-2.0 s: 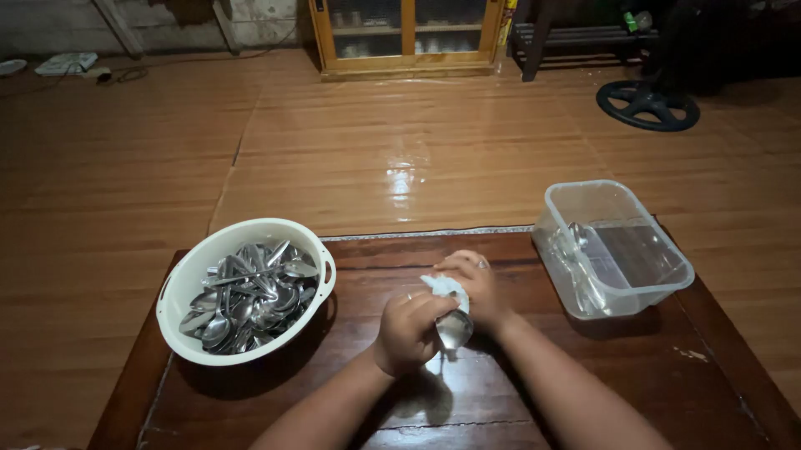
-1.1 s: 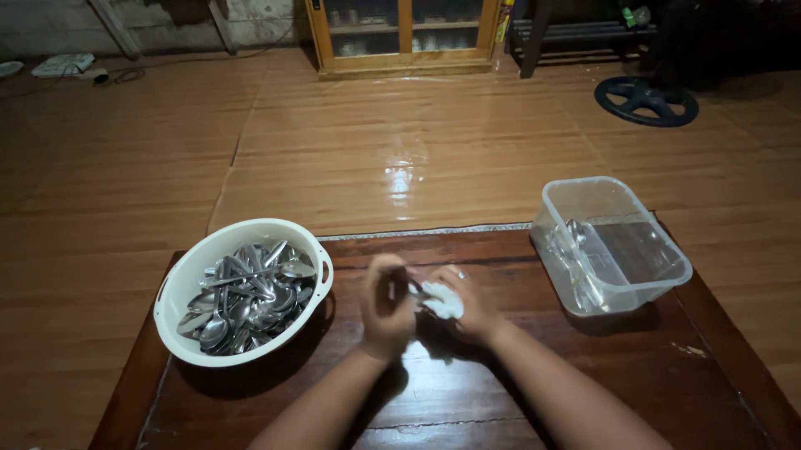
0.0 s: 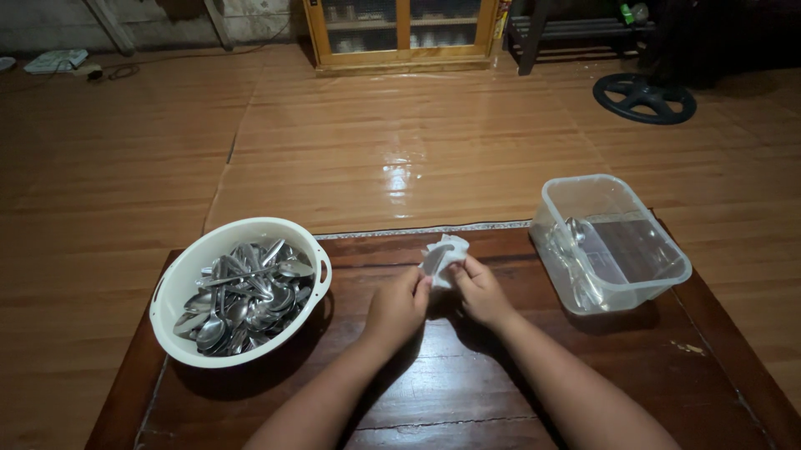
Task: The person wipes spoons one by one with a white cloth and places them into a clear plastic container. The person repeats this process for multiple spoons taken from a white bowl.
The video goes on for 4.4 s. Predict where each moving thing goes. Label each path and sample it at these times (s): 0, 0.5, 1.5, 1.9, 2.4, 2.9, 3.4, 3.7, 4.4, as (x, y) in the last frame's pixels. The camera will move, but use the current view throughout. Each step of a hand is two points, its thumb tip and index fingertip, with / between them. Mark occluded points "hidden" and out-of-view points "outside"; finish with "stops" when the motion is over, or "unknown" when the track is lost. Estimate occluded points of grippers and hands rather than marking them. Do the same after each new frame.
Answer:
white cloth: (448, 256) (480, 256) (452, 262) (538, 218) (615, 201) (586, 221) (406, 206) (267, 268) (285, 251)
metal spoon: (429, 267) (454, 286) (444, 268) (520, 270) (600, 220) (571, 248) hidden hidden hidden
left hand: (430, 282)/(424, 288) (449, 301)/(443, 311) (439, 292)/(446, 297) (495, 311)/(493, 305) (602, 252)/(588, 249) (576, 261)/(564, 257) (331, 275)/(332, 266) (200, 293)/(212, 285) (233, 271)/(235, 273)
right hand: (451, 267)/(442, 271) (468, 249)/(469, 253) (441, 264)/(444, 269) (520, 228)/(526, 224) (600, 209)/(608, 198) (590, 237)/(597, 233) (408, 225)/(411, 217) (283, 283)/(281, 270) (276, 257)/(289, 251)

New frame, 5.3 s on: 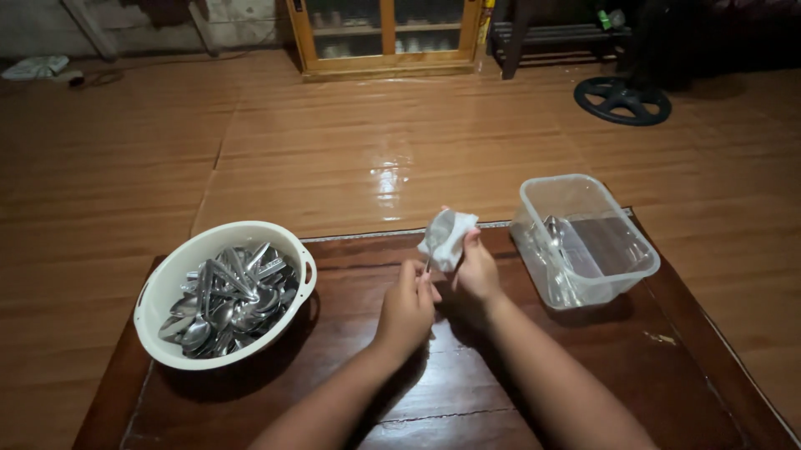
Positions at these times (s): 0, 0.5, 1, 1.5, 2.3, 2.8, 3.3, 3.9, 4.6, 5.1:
white cloth: (453, 240) (441, 247) stops
metal spoon: (432, 254) (429, 276) (435, 281) (433, 284) (428, 278) stops
left hand: (423, 277)/(426, 274) (424, 293)/(428, 293) (430, 296)/(435, 296) (428, 297)/(432, 296) (423, 293)/(426, 294) stops
right hand: (476, 230)/(448, 214) (438, 245)/(440, 222) (434, 245)/(433, 249) (441, 247)/(442, 234) (440, 248)/(445, 243) (446, 245)/(447, 243) (450, 248)/(449, 249) (441, 249)/(452, 238) (435, 251)/(446, 244) (440, 246)/(449, 243)

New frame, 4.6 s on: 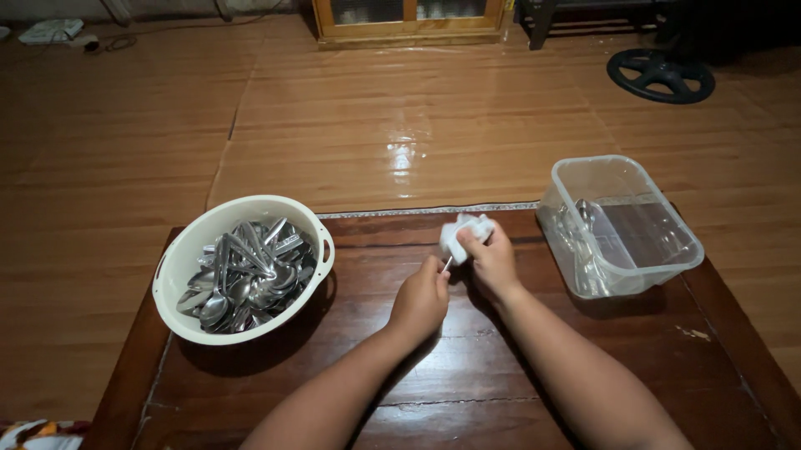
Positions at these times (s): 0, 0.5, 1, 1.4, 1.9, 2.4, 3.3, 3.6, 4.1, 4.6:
white cloth: (464, 234) (465, 229) (459, 234) (448, 232) (473, 225) (455, 231) (469, 219) (458, 231) (478, 215) (491, 216)
right hand: (455, 232)/(466, 226) (461, 228)/(470, 224) (469, 225)/(469, 231) (449, 242)/(451, 238) (459, 232)/(464, 235) (443, 235)/(448, 236) (458, 228)/(465, 224) (443, 236)/(451, 248) (471, 222)/(468, 235) (474, 214)/(471, 237)

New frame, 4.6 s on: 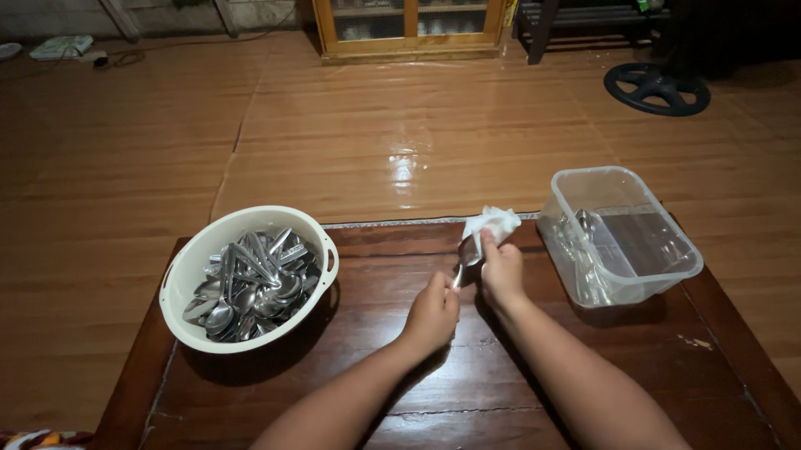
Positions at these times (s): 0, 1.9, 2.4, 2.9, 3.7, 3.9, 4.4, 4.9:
white cloth: (492, 226) (482, 222) (481, 224) (476, 226) (490, 219) (509, 215) (513, 210) (470, 229)
metal spoon: (461, 269) (453, 285) (453, 285) (450, 288) (460, 273) (467, 265) (473, 262) (439, 246)
right hand: (475, 225)/(473, 248) (466, 229)/(466, 235) (465, 231)/(466, 235) (465, 234)/(466, 237) (473, 227)/(476, 232) (479, 220)/(487, 239) (503, 206)/(488, 227) (476, 223)/(462, 249)

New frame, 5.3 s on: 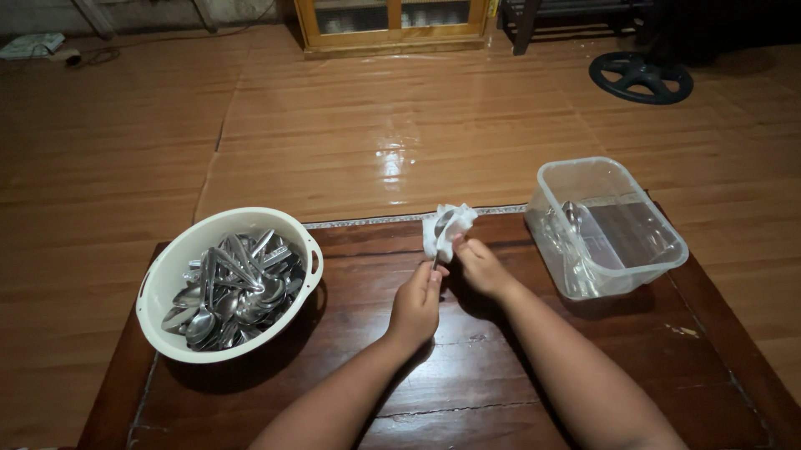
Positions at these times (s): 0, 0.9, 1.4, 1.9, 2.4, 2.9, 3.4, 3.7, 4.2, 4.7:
white cloth: (449, 229) (459, 233) (454, 235) (469, 228) (464, 229) (457, 230) (458, 227) (448, 231) (460, 226) (477, 219)
metal spoon: (437, 252) (444, 268) (439, 269) (445, 263) (441, 264) (440, 264) (442, 264) (439, 265) (443, 264) (446, 259)
left hand: (438, 275)/(448, 275) (446, 282)/(451, 289) stops
right hand: (452, 232)/(461, 261) (441, 243)/(446, 242) (439, 240)/(443, 243) (452, 226)/(463, 221) (447, 231)/(457, 226) (440, 239)/(452, 227) (441, 235)/(459, 213) (434, 243)/(452, 210) (444, 236)/(463, 204) (453, 227)/(473, 210)

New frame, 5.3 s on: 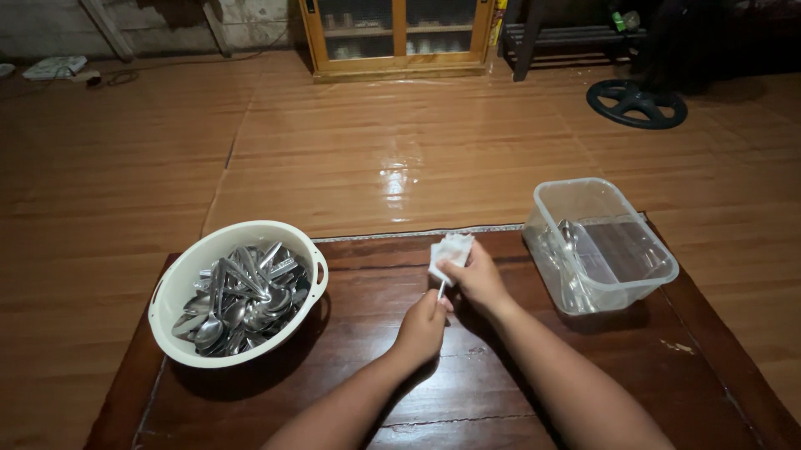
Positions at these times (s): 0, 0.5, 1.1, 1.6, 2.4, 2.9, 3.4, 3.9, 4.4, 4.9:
white cloth: (451, 255) (459, 254) (451, 256) (450, 260) (471, 248) (476, 243) (471, 247) (466, 251) stops
right hand: (437, 264)/(452, 243) (443, 256)/(462, 230) (436, 263)/(455, 229) (430, 266)/(442, 239) (454, 245)/(468, 233) (459, 243)/(474, 227) (457, 247)/(472, 227) (449, 251)/(464, 229) (451, 253)/(464, 230) (448, 251)/(453, 252)

